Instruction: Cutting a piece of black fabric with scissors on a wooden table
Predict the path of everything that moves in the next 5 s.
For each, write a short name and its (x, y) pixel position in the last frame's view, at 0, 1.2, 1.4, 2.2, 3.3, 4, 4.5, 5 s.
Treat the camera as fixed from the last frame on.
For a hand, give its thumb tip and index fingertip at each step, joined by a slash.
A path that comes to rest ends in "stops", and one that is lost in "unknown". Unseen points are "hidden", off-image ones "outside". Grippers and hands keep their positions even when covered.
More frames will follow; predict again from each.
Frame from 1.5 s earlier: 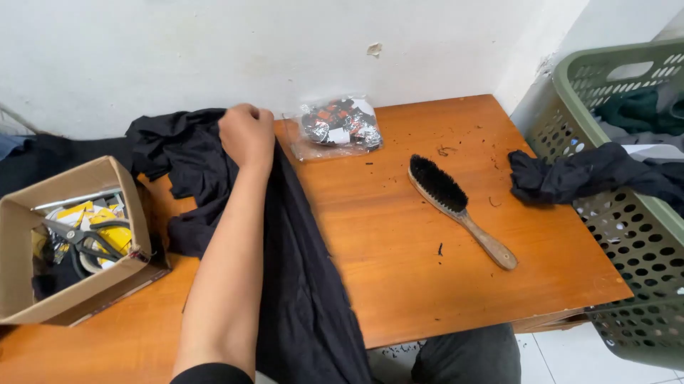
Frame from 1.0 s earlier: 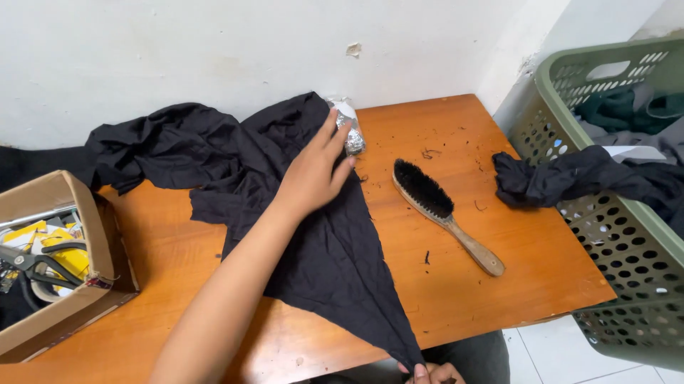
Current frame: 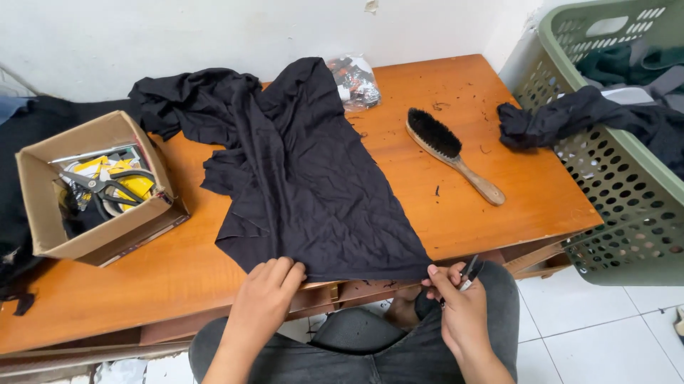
large black fabric piece: (299, 176) (324, 176) (324, 174) (326, 176) (319, 180) stops
small thread snip scissors: (468, 277) (442, 321) (443, 324) (440, 329) (438, 325) (436, 320) stops
left hand: (294, 274)/(298, 271) (429, 289)/(423, 290) (428, 291)/(428, 297) (428, 294)/(431, 306) (427, 294)/(429, 304) stops
right hand: (434, 268)/(456, 284) (439, 305)/(430, 321) (442, 305)/(415, 310) (441, 307)/(428, 334) stops

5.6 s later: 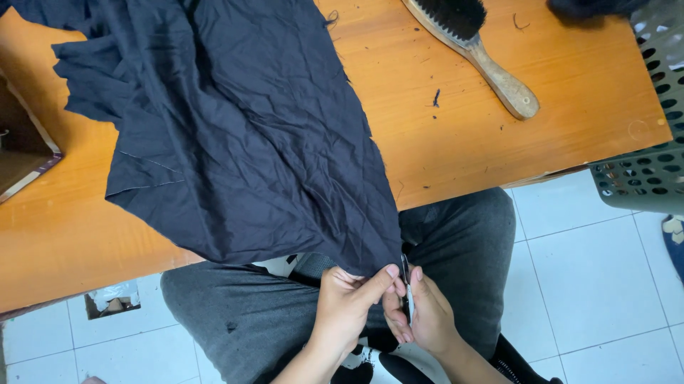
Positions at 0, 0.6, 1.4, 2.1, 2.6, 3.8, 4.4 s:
left hand: (395, 267)/(399, 287) (393, 264)/(396, 284) (395, 265)/(397, 282) (395, 267)/(398, 286) (395, 270)/(399, 290) (399, 274)/(403, 295) (397, 277)/(398, 303)
right hand: (418, 269)/(393, 307) (414, 270)/(394, 321) (412, 270)/(394, 324) (412, 271)/(392, 319) (416, 269)/(387, 311) (413, 268)/(390, 311) (411, 264)/(387, 300)

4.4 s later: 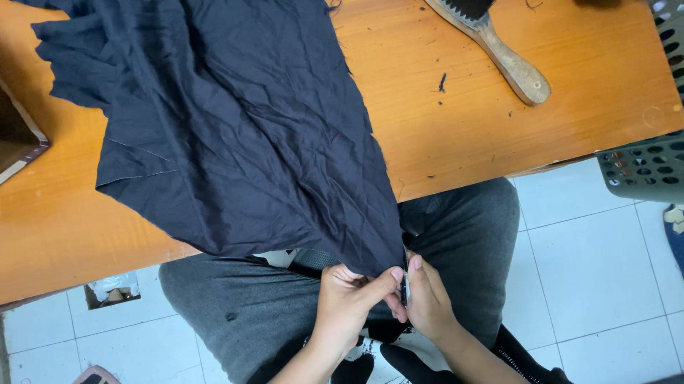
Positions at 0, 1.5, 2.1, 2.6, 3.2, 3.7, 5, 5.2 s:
small thread snip scissors: (406, 279) (408, 274) (407, 271) (408, 269) (407, 266) (403, 266) (406, 258) (404, 256)
left hand: (401, 270)/(401, 297) (402, 273)/(403, 296) (402, 273)/(402, 299) (402, 274)/(402, 298) (402, 276)/(397, 298) (399, 279)/(399, 291) (404, 286)/(402, 299) (403, 287)/(403, 295)
right hand: (415, 256)/(389, 293) (417, 253)/(377, 272) (414, 250)/(385, 282) (415, 250)/(378, 268) (415, 249)/(383, 274) (409, 249)/(378, 276) (417, 236)/(379, 261) (415, 235)/(394, 276)

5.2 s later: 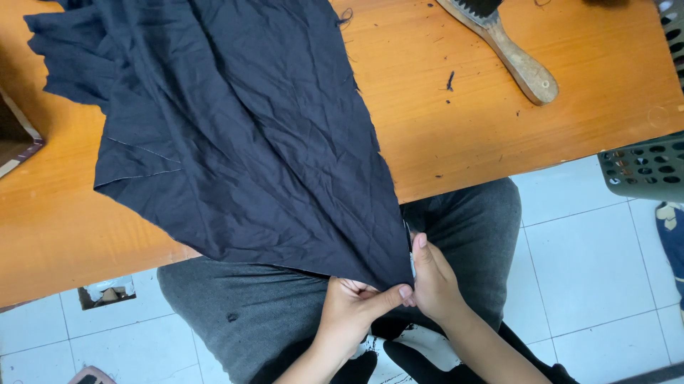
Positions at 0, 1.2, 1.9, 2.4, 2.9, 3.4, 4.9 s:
small thread snip scissors: (410, 256) (409, 258) (409, 259) (408, 257) (410, 253) (407, 252) (400, 239)
left hand: (411, 288)/(411, 296) (409, 290)/(410, 298) (409, 292)/(408, 295) (409, 294)/(403, 301) (411, 296)/(409, 291) (409, 293)/(391, 309) (408, 299)/(369, 318)
right hand: (422, 235)/(400, 276) (416, 242)/(379, 266) (419, 235)/(376, 230) (415, 234)/(372, 248) (420, 231)/(377, 243) (413, 226)/(371, 236) (411, 226)/(367, 224)

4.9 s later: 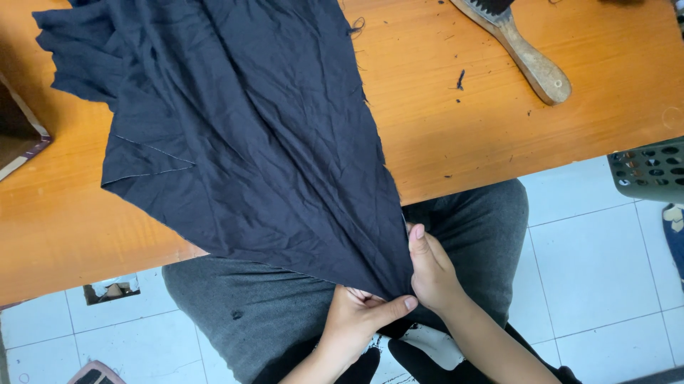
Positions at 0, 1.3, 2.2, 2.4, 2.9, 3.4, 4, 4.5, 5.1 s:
left hand: (416, 300)/(376, 319) (417, 305)/(374, 322) (418, 308)/(377, 323) (418, 310)/(374, 325) (419, 314)/(373, 332) (418, 317)/(370, 331) (420, 320)/(370, 333) (421, 322)/(372, 337) (422, 320)/(365, 333)
right hand: (419, 227)/(374, 224) (420, 223)/(373, 218) (417, 221)/(371, 220) (418, 222)/(374, 215) (417, 221)/(371, 219) (413, 220)/(371, 215) (412, 218)/(373, 213) (415, 218)/(373, 210) (447, 223)/(407, 245)

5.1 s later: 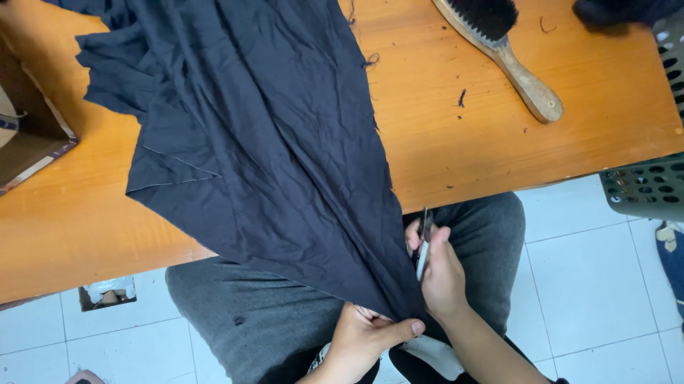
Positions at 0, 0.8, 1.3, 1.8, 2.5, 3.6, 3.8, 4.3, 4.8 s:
large black fabric piece: (260, 124) (244, 100) (248, 82) (247, 70) (257, 81) (250, 84) (255, 84) (260, 85) (263, 83)
small thread snip scissors: (423, 245) (460, 244) (496, 229) (496, 215) (471, 259) (466, 270) (457, 276) (443, 276) (438, 275)
left hand: (424, 324)/(370, 335) (375, 120)/(375, 64) (367, 68)/(356, 9) (350, 62)/outside (390, 199)/(406, 83) (417, 232)/(427, 241) (423, 244)/(429, 247) (423, 246)/(427, 255) (428, 245)/(421, 264)
right hand: (450, 229)/(411, 251) (429, 236)/(443, 252) (445, 218)/(481, 232) (442, 201)/(474, 213) (476, 243)/(455, 257) (469, 260)/(454, 281) (457, 267)/(447, 284) (443, 264)/(428, 282) (439, 263)/(427, 287)

